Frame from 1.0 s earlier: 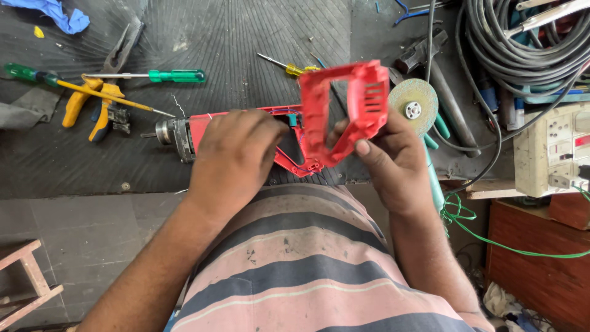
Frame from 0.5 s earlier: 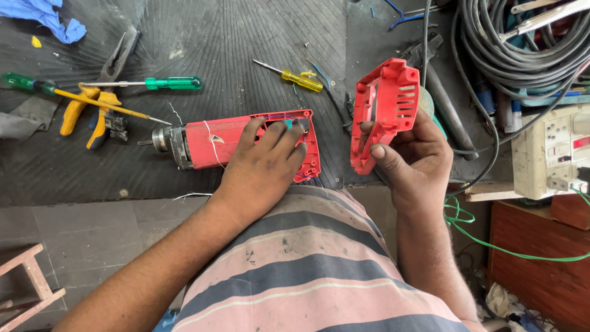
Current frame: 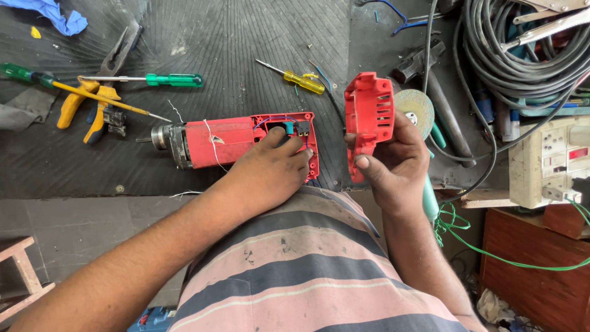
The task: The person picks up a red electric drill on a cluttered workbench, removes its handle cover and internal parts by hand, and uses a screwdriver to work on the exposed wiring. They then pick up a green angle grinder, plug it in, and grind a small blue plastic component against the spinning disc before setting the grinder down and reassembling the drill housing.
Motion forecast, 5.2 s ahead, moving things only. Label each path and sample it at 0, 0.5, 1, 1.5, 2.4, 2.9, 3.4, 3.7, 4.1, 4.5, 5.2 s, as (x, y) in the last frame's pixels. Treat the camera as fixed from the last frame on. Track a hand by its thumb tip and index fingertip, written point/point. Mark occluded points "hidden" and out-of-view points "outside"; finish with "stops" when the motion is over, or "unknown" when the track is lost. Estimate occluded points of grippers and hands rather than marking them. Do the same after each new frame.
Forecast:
red plastic drill handle cover: (369, 122) (301, 132) (303, 135) (289, 141) (287, 145) (286, 143) (284, 142) (282, 145) (285, 145) (285, 145) (291, 158)
left hand: (295, 178)/(297, 167) (263, 145)/(257, 91) (288, 170)/(274, 101) (269, 159)/(265, 103) (270, 162)/(264, 107) (265, 163)/(260, 110) (235, 169)/(237, 106) (233, 168)/(234, 110) (241, 170)/(250, 113) (243, 165)/(261, 123) (282, 142)/(272, 129)
right hand: (352, 160)/(375, 107) (288, 162)/(285, 124) (308, 153)/(326, 113) (310, 150)/(324, 132) (300, 157)/(320, 139) (297, 157)/(318, 127) (285, 162)/(301, 117) (261, 167)/(253, 108) (258, 165)/(254, 107) (304, 142)/(321, 103) (303, 165)/(298, 140)

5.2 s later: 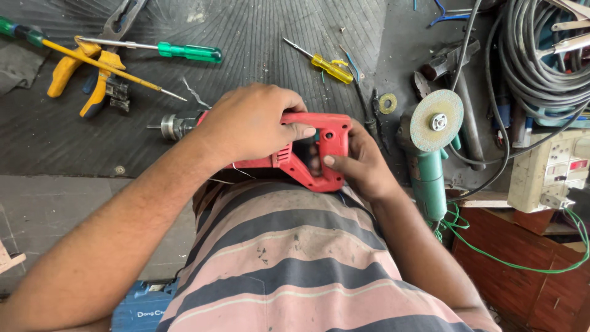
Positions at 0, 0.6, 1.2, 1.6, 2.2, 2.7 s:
red electric drill: (249, 139) (260, 145) (261, 139) (262, 147) (262, 151) (263, 154)
red plastic drill handle cover: (313, 150) (320, 154) (319, 183) (323, 195) (327, 198) (327, 202)
left hand: (308, 134)/(296, 118) (319, 136)/(311, 125) (313, 191)/(328, 157) (327, 207)/(350, 178) (331, 208)/(350, 193) (326, 212)/(355, 194)
right hand: (326, 159)/(320, 131) (335, 165)/(323, 151) (327, 202)/(313, 180) (317, 214)/(319, 195) (316, 218)/(308, 190) (312, 222)/(310, 192)

